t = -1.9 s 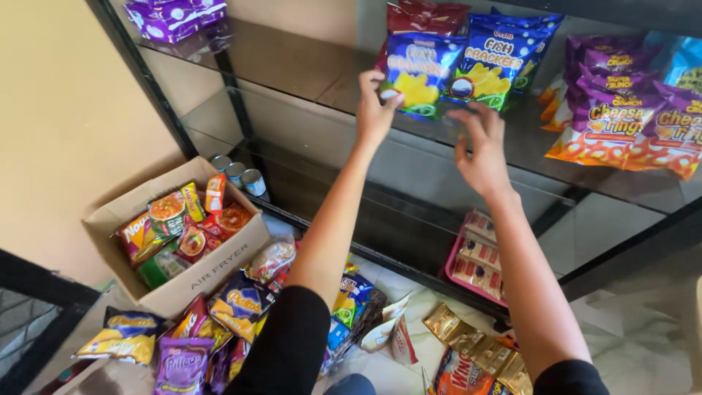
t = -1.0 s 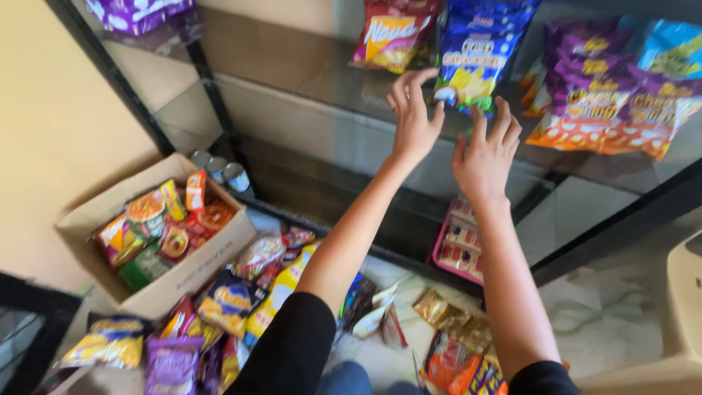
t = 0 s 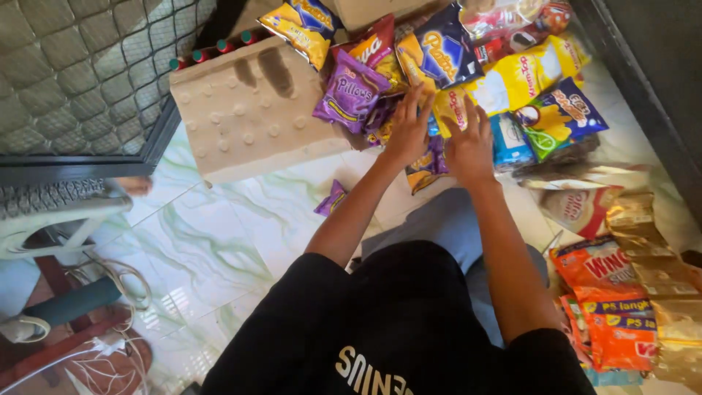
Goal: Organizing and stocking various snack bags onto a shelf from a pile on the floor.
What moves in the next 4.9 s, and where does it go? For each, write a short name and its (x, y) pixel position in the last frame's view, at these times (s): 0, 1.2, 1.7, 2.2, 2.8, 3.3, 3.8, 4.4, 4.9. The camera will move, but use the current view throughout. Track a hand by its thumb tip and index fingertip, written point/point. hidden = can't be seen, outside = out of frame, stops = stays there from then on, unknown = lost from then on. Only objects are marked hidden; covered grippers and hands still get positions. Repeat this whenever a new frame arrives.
blue Fish Crackers bag: (557, 118) (557, 118) (557, 118) (546, 158) outside outside outside outside hidden
left hand: (426, 130)/(433, 92) (398, 171)/(399, 157) (442, 169)/(449, 155) (505, 162)/(507, 155) outside outside outside outside unknown
right hand: (453, 144)/(444, 117) (429, 145)/(418, 131) (519, 159)/(522, 134) (518, 210)/(529, 189) outside outside outside outside outside

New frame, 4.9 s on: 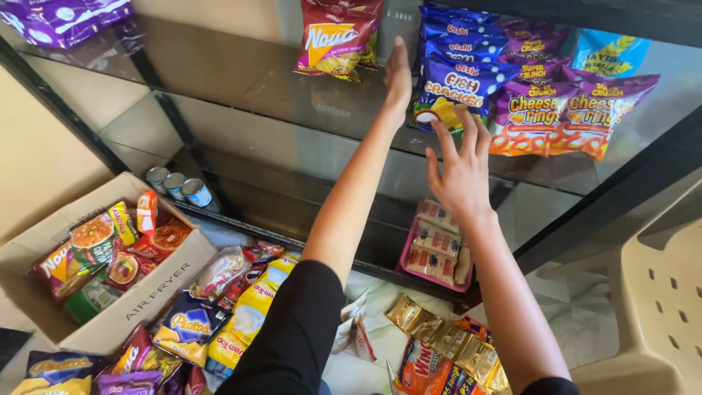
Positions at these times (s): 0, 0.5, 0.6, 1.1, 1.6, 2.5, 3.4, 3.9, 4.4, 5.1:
blue Fish Crackers bag: (456, 94) (461, 98) (459, 99) (463, 91) (485, 84) stops
purple Pillows bag: (187, 363) (187, 363) (187, 363) (187, 363) (187, 363) (187, 363) (187, 363) (254, 362) (247, 379) (251, 390)
left hand: (415, 36)/(424, 35) (439, 87)/(413, 61) (440, 86)/(414, 59) (450, 85)/(416, 54) (418, 151)/(411, 129) (239, 387)/(232, 370) outside/(241, 386) (289, 366)/(275, 355) (285, 375)/(272, 359) (266, 371)/(249, 352)
right hand: (431, 151)/(436, 120) (449, 151)/(462, 109) (449, 149)/(465, 104) (440, 146)/(466, 108) (438, 184)/(460, 147) (272, 382)/(253, 364) (267, 392)/(232, 380) (315, 354)/(309, 338) (295, 344)/(296, 331) (319, 346)/(321, 341)

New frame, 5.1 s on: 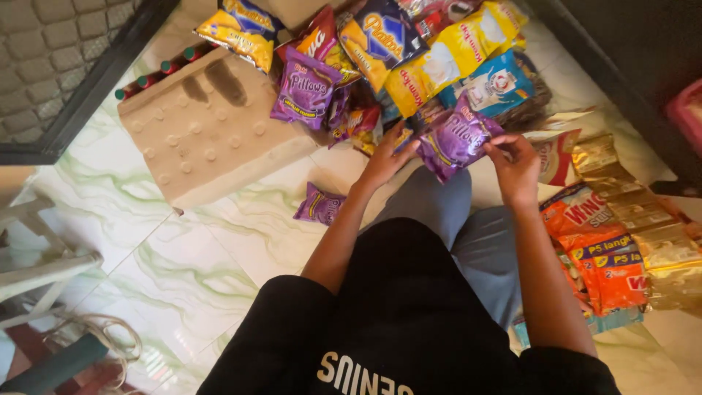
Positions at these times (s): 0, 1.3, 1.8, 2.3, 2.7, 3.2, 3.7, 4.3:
purple Pillows bag: (457, 139) outside outside outside outside outside outside outside
left hand: (416, 144)/(401, 120) outside outside outside outside outside outside unknown
right hand: (488, 146)/(494, 142) outside outside outside outside outside outside outside

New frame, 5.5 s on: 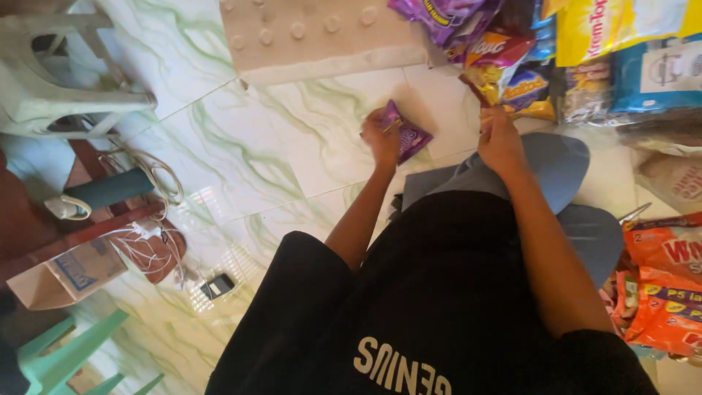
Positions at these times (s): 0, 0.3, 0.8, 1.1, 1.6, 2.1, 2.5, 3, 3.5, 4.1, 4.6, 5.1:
purple Pillows bag: (404, 134) (406, 131) (487, 108) (617, 149) outside hidden hidden hidden hidden hidden hidden hidden
purple Pillows bag: (437, 11) (437, 11) (437, 11) (437, 11) (437, 11) (437, 11) (437, 11) (437, 11) (437, 11) (437, 11) outside outside
left hand: (395, 124)/(380, 111) (405, 139)/(383, 139) (480, 136)/(475, 120) (565, 128)/(581, 126) outside unknown
right hand: (486, 133)/(481, 111) (456, 149)/(445, 136) (508, 125)/(510, 131) (665, 179)/(649, 188) outside unknown

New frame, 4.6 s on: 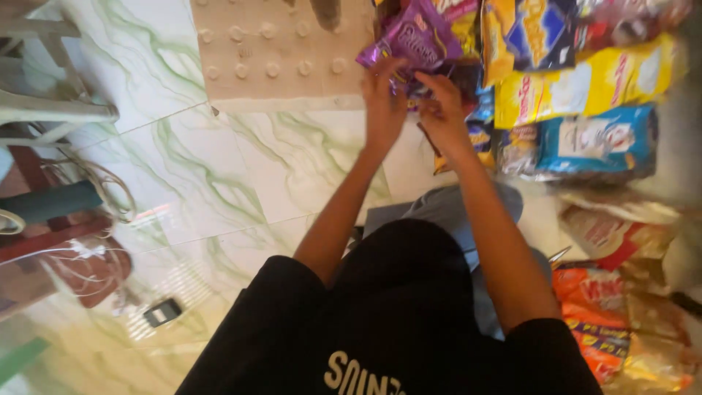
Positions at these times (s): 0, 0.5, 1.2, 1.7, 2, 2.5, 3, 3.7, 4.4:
purple Pillows bag: (415, 42) (441, 53) hidden hidden hidden hidden hidden hidden hidden
purple Pillows bag: (427, 97) (427, 97) (427, 97) (427, 97) (427, 97) (427, 97) (427, 97) (427, 97) (444, 95)
left hand: (399, 89)/(401, 61) (430, 59)/(414, 56) unknown
right hand: (426, 108)/(420, 77) (475, 106)/(471, 79) unknown

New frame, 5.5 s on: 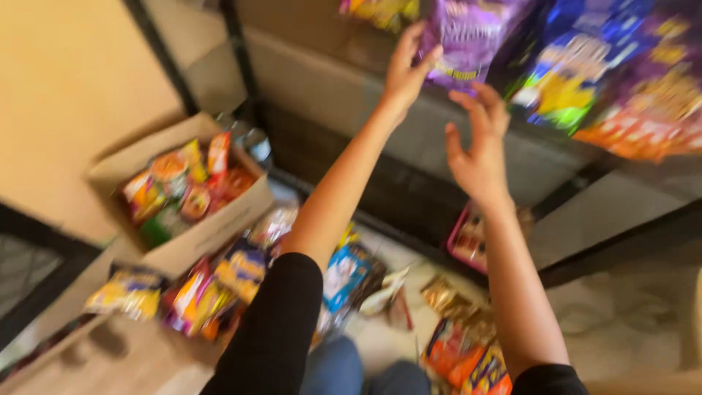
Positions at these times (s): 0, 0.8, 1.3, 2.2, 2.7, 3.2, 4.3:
purple Pillows bag: (469, 38) (483, 31) (485, 31) hidden hidden hidden (463, 30)
red Nova chips bag: (197, 298) (197, 298) (197, 298) (197, 298) (197, 298) (265, 247) (362, 2)
left hand: (440, 51)/(429, 24) (442, 66)/(443, 30) (443, 79)/(451, 43) (289, 289)/(287, 278) (245, 337)/(242, 328) (271, 260)/(254, 251) (358, 25)/outside
right hand: (452, 128)/(454, 97) (458, 94)/(451, 74) (456, 100)/(453, 88) (290, 285)/(276, 284) (252, 297)/(244, 279) (315, 255)/(304, 251) (359, 71)/(355, 47)

